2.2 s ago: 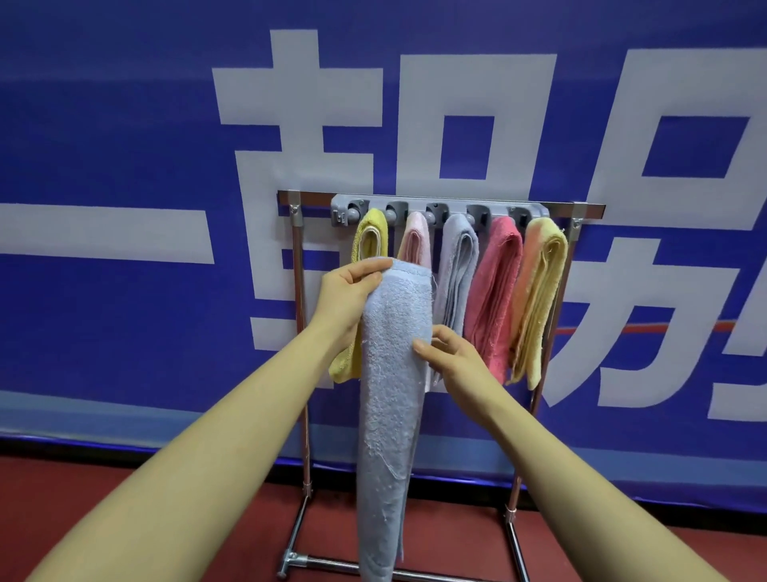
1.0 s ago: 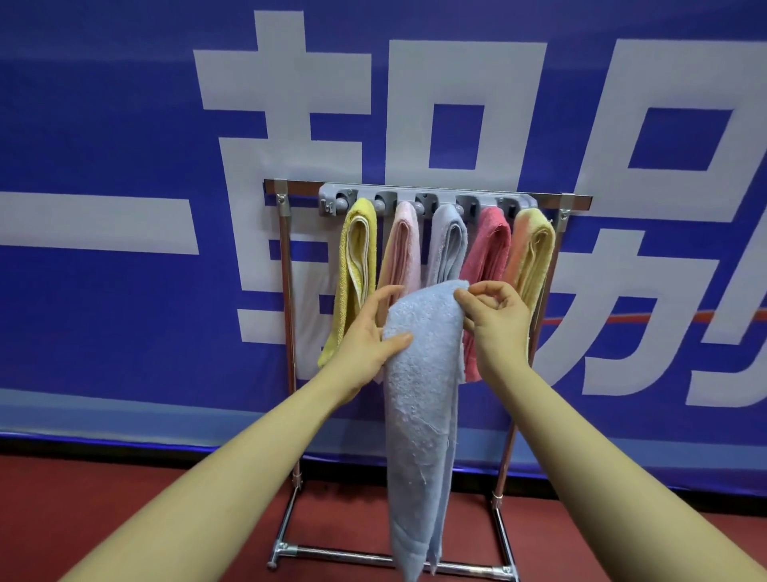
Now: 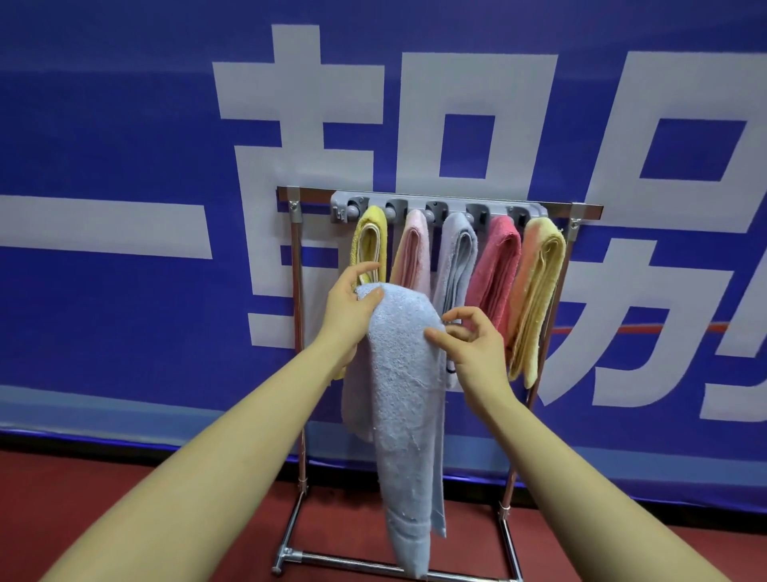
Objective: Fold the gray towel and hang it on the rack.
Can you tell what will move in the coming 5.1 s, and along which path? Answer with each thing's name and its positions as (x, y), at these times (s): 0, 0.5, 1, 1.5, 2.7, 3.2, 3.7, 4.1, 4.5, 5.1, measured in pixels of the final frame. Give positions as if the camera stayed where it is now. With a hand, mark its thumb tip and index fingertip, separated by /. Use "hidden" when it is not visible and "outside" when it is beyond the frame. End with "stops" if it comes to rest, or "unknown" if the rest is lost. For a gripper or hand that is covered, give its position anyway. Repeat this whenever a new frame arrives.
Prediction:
light blue-gray towel: (404, 408) (439, 430) (402, 399) (416, 396) (428, 397) (446, 404) (439, 393) (384, 398) (345, 391) (315, 314)
left hand: (381, 287)/(382, 261) (417, 352)/(399, 292) (408, 293)/(416, 278) (396, 284)/(402, 276) (417, 318)/(427, 288) (431, 307)/(436, 289) (428, 296)/(427, 275) (406, 304)/(399, 266) (356, 286)/(351, 248) (313, 224)/(307, 212)
right hand: (425, 332)/(442, 319) (456, 318)/(465, 316) (447, 322)/(468, 288) (437, 322)/(455, 296) (470, 314)/(475, 298) (478, 320)/(485, 288) (472, 311)/(473, 294) (435, 293)/(428, 282) (365, 293)/(357, 297) (337, 220)/(338, 217)

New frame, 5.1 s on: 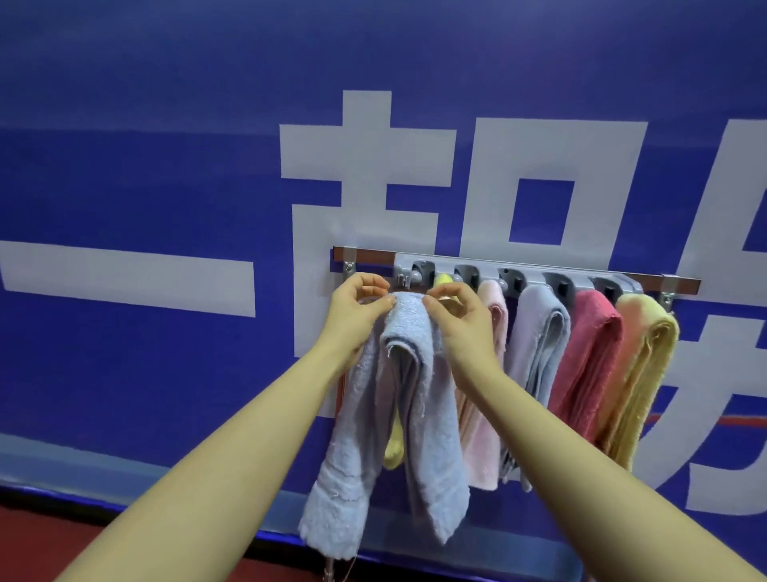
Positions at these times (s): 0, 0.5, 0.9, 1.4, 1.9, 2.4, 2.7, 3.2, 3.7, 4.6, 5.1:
light blue-gray towel: (395, 414) (394, 363) (392, 363) (387, 363) (389, 364) (396, 371) (393, 354) (380, 351) (397, 358) (392, 358) (395, 366)
bright yellow towel with white trim: (394, 438) (394, 438) (394, 438) (394, 438) (394, 438) (394, 438) (394, 438) (394, 438) (394, 438) (426, 353) (450, 370)
left hand: (392, 302)/(389, 290) (390, 268)/(383, 259) (394, 275)/(387, 270) (392, 275)/(393, 276) (387, 293)/(398, 288) (387, 296)/(398, 291) (383, 360)/(394, 360) (363, 392)/(369, 369) (394, 387)/(383, 395) (389, 364)/(381, 365) (378, 370)/(370, 363)
right hand: (423, 300)/(428, 299) (412, 269)/(411, 267) (412, 276)/(407, 274) (410, 291)/(399, 287) (398, 308)/(397, 311) (408, 310)/(400, 303) (396, 365)/(389, 361) (371, 386)/(367, 372) (418, 382)/(441, 361) (437, 377)/(450, 354) (475, 376)/(481, 353)

